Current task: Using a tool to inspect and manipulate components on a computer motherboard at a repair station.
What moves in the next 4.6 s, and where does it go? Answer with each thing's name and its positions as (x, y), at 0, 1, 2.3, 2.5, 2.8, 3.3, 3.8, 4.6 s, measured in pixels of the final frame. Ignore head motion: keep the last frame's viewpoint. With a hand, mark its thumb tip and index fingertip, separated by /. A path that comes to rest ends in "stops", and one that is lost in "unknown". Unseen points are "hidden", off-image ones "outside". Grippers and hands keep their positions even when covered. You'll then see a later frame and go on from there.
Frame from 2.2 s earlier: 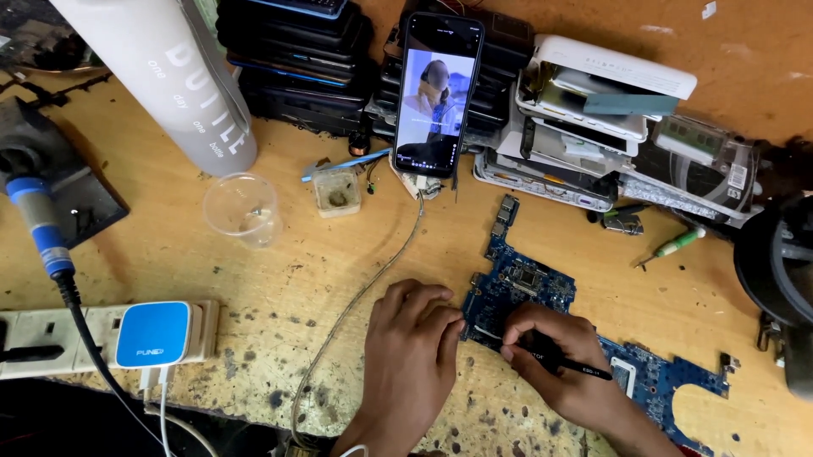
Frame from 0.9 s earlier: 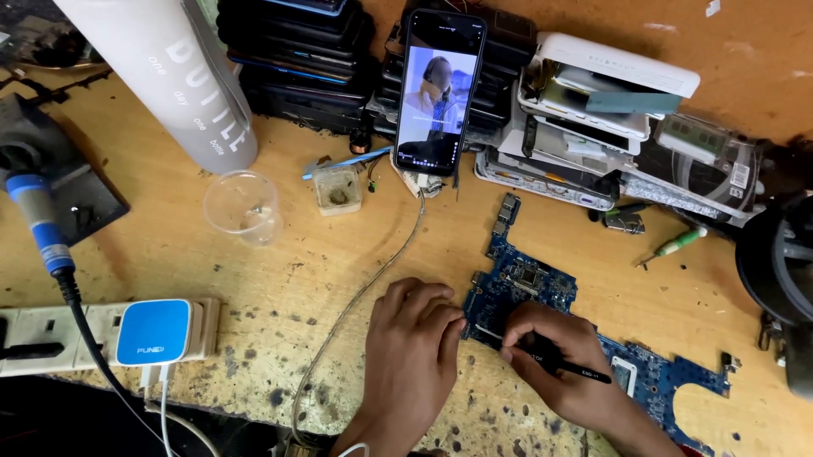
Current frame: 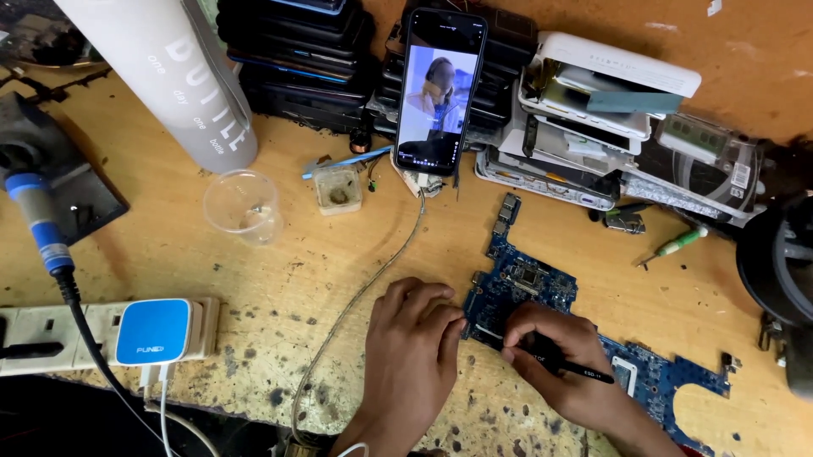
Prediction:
left hand: (462, 321)/(460, 319) (462, 320)/(462, 318) (462, 319)/(461, 318) (462, 320)/(460, 319) (462, 320)/(461, 318) (461, 320)/(461, 319) (462, 320)/(460, 320) (486, 344)/(501, 336)
right hand: (500, 346)/(507, 356) (500, 344)/(507, 350) (499, 348)/(506, 356) (503, 339)/(505, 345) (498, 346)/(502, 353) (498, 348)/(503, 355) (497, 349)/(506, 355) (517, 342)/(523, 343)

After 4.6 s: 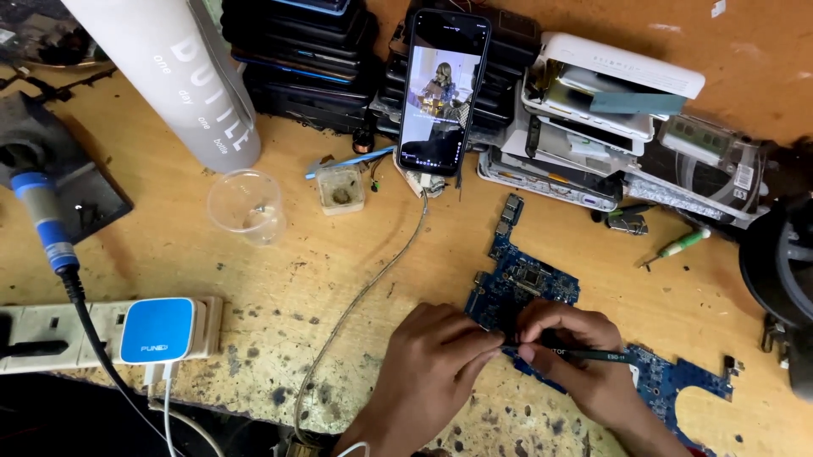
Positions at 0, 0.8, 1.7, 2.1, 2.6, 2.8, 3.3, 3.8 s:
black precision tweezers: (559, 352) (584, 342) (547, 360) (545, 355) (542, 356) stops
left hand: (488, 344)/(503, 336) (478, 341)/(474, 348) (456, 325)/(466, 325) stops
right hand: (519, 342)/(525, 343) (531, 322)/(535, 326) (498, 346)/(505, 347) (501, 340)/(505, 344) (500, 341)/(502, 346) (498, 343)/(502, 348) (496, 350)/(499, 355) (494, 352)/(499, 358)

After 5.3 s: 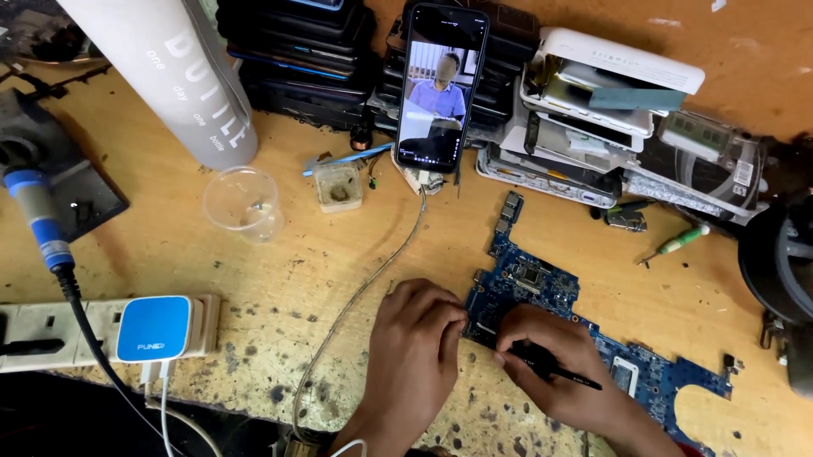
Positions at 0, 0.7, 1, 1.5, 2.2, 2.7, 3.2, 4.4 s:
black precision tweezers: (539, 364) (535, 366) (527, 364) (550, 319) (538, 353) (537, 358) (566, 323) (558, 313)
left hand: (459, 320)/(464, 326) (460, 321)/(465, 326) (457, 316)/(464, 319) (442, 320)/(459, 305) (466, 319)/(464, 316) (466, 319)/(465, 320) (479, 333)/(462, 334) (485, 335)/(470, 334)
right hand: (493, 349)/(498, 358) (491, 352)/(493, 358) (485, 357)/(490, 358) (516, 314)/(521, 314) (495, 348)/(495, 341) (492, 351)/(489, 346) (521, 312)/(526, 301) (517, 307)/(519, 300)

